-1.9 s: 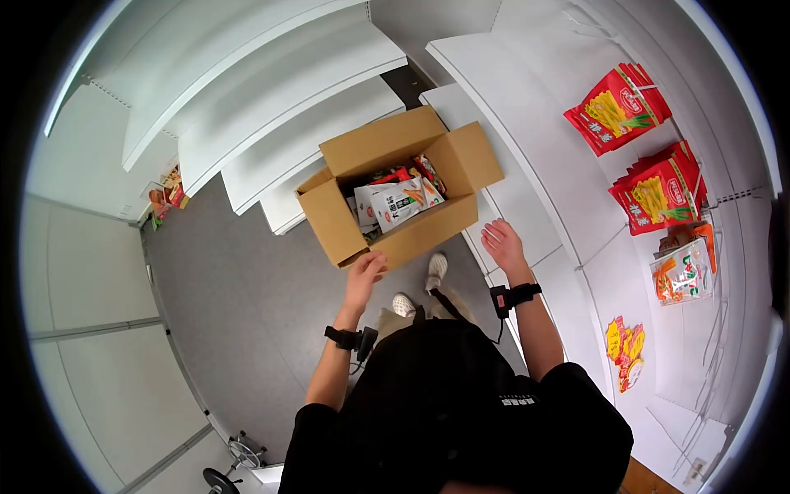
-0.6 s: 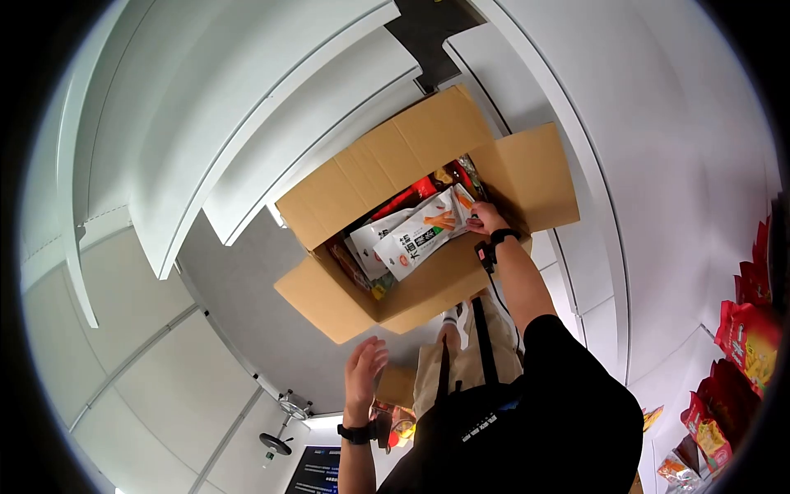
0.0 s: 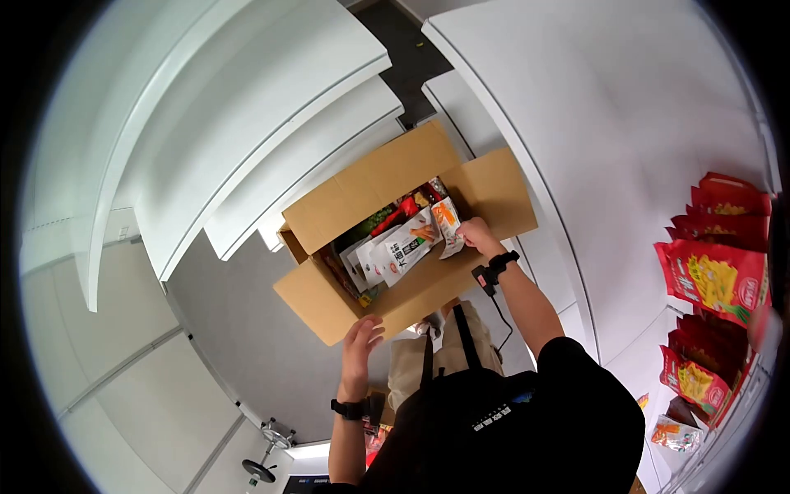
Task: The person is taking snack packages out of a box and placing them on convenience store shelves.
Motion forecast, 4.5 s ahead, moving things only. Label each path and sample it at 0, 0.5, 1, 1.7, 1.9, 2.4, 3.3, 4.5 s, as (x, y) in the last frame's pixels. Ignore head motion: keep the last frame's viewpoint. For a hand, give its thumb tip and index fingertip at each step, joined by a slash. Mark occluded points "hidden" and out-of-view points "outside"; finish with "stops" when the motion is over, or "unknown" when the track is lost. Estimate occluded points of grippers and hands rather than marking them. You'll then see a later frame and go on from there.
white and orange Calbee Jagarico pouch: (447, 227) (447, 276) (406, 396) (478, 434) (507, 443) (547, 466) (567, 484) (653, 487)
left hand: (367, 323)/(374, 316) (361, 360)/(371, 348) (385, 410)/(407, 393) (454, 418)/(460, 406) (487, 423)/(493, 415) (529, 460)/(536, 454) (563, 474)/(558, 470) (554, 469)/(560, 460)
right hand: (457, 231)/(464, 234) (468, 269)/(478, 268) (447, 372)/(435, 370) (502, 418)/(488, 416) (528, 427)/(515, 424) (555, 447)/(565, 423) (557, 473)/(564, 455) (638, 483)/(647, 471)

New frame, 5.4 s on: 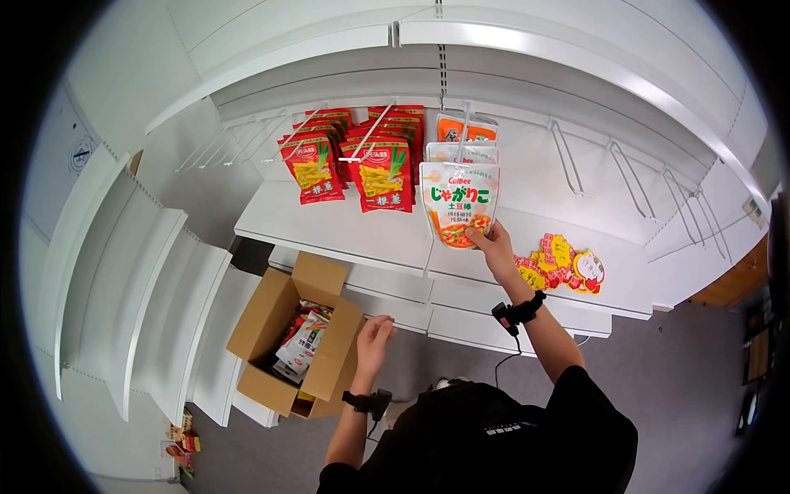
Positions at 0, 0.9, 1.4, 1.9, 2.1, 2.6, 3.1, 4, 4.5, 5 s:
white Weilong spicy strip packet: (304, 342) (304, 342) (304, 342) (304, 342) (304, 342) (304, 342) (304, 342) (300, 342) (301, 345) (285, 340)
left hand: (388, 323)/(390, 319) (382, 324)/(385, 320) (369, 332)/(373, 329) (323, 355)/(330, 354) (299, 373)/(305, 371) (269, 408)/(274, 406) (250, 413)/(256, 410) (237, 393)/(242, 392) (246, 401)/(253, 401) (239, 398)/(247, 397)
right hand: (469, 228)/(472, 220) (467, 222)/(468, 218) (460, 253)/(464, 248) (408, 282)/(409, 279) (374, 292)/(376, 291) (308, 320)/(310, 326) (289, 327)/(294, 332) (288, 344)/(284, 342) (296, 341)/(296, 341) (286, 320)/(288, 319)

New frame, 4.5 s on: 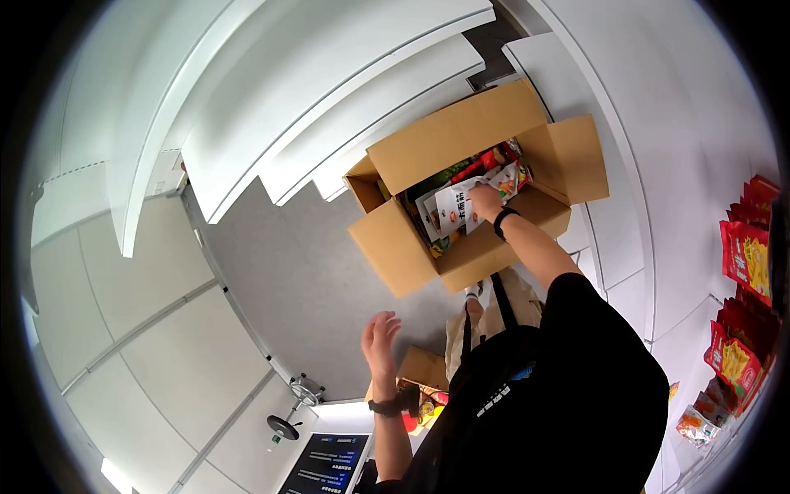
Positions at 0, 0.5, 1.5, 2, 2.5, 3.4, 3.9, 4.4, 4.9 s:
white Weilong spicy strip packet: (472, 199) (477, 212) (548, 376) (556, 444) (579, 470) (624, 462) (654, 466) (663, 460) (664, 458)
left hand: (380, 318)/(388, 314) (383, 339)/(393, 330) (457, 380)/(459, 367) (525, 437)/(524, 413) (558, 470)/(569, 459) (597, 477)/(601, 472) (588, 474)/(595, 467) stops
right hand: (477, 202)/(476, 198) (514, 214)/(517, 212) (578, 418)/(577, 406) outside outside (598, 491)/(608, 479) (629, 488)/(637, 478) (639, 482)/(645, 471) (641, 480)/(647, 471)

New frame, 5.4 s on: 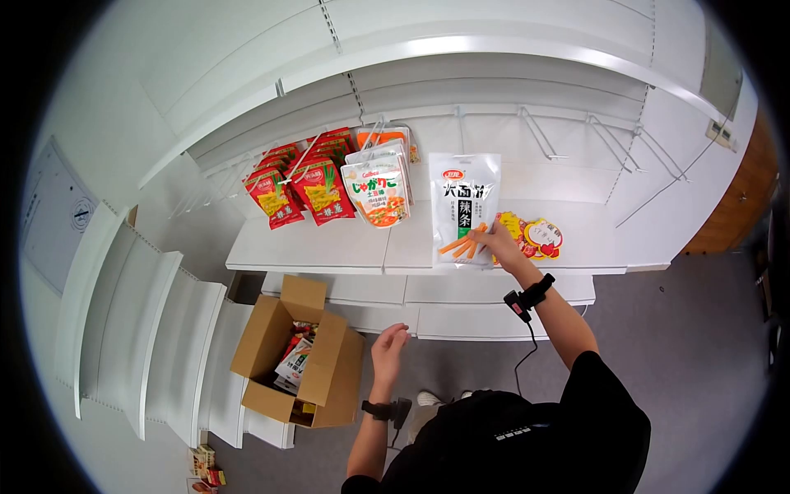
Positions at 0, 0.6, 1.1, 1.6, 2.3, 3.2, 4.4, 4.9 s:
white Weilong spicy strip packet: (464, 209) (459, 204) (461, 197) (460, 180) (462, 161) (461, 147) stops
left hand: (401, 332)/(404, 326) (377, 317)/(380, 311) (371, 309)/(375, 304) (376, 293)/(379, 288) unknown
right hand: (470, 231)/(474, 231) (465, 226)/(470, 226) (464, 216)/(468, 216) (464, 201)/(466, 200) (466, 184)/(466, 181) (466, 167)/(466, 165) (477, 171)/(479, 169) (486, 200)/(484, 198)

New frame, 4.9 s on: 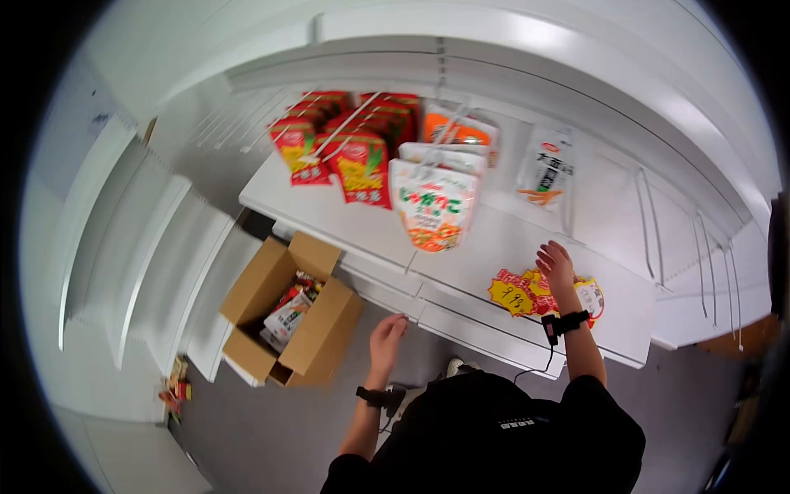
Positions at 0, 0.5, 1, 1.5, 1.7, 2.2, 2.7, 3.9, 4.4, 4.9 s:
white Weilong spicy strip packet: (288, 316) (288, 316) (288, 316) (288, 316) (288, 316) (288, 316) (289, 317) (261, 313) (251, 309) (255, 339)
left hand: (401, 322)/(403, 317) (323, 362)/(327, 357) (273, 391)/(277, 387) (260, 376)/(265, 374) (255, 358)/(260, 356) (264, 328)/(269, 333) (280, 326)/(281, 334) (260, 312)/(264, 311) (240, 316)/(243, 314) (234, 343)/(239, 341)
right hand: (551, 248)/(549, 242) (449, 282)/(443, 280) (340, 303)/(339, 304) (308, 301)/(308, 304) (302, 291)/(301, 295) (303, 289)/(303, 294) (318, 281)/(319, 287) (314, 275)/(314, 281) (278, 289)/(282, 288) (261, 338)/(263, 313)

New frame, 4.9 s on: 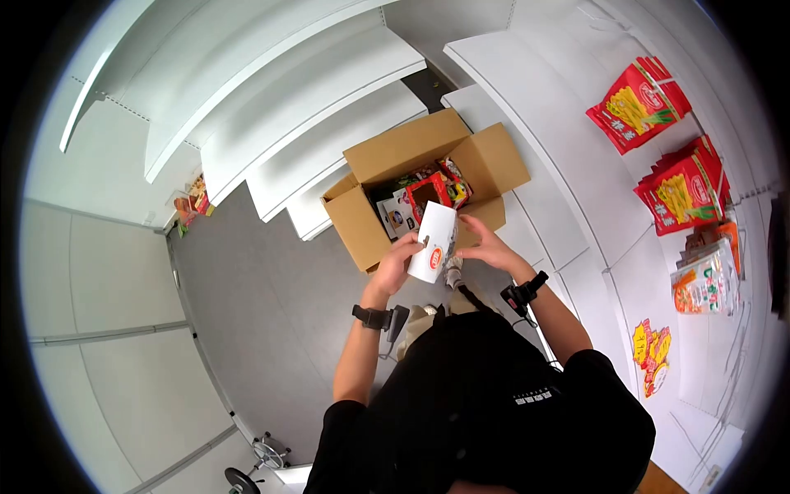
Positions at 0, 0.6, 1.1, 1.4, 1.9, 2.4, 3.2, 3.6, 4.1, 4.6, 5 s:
white Weilong spicy strip packet: (434, 243) (474, 300) (575, 358) (605, 383) (612, 393) (650, 367) (686, 360) (688, 356) (689, 349) (695, 335) (699, 323)
left hand: (420, 243)/(427, 243) (459, 299)/(472, 296) (581, 354)/(582, 356) (617, 381)/(616, 383) (624, 389)/(622, 389) (629, 385)/(631, 380) (631, 386)/(632, 381) (631, 383)/(633, 379) (629, 381)/(631, 375) (624, 378)/(627, 373) (623, 379)/(625, 373)
right hand: (459, 254)/(463, 216) (497, 320)/(503, 270) (582, 382)/(588, 351) (606, 404)/(608, 386) (612, 414)/(612, 402) (645, 398)/(647, 388) (679, 392)/(679, 383) (682, 387)/(682, 379) (684, 379)/(683, 371) (690, 365)/(689, 356) (695, 352)/(694, 345)

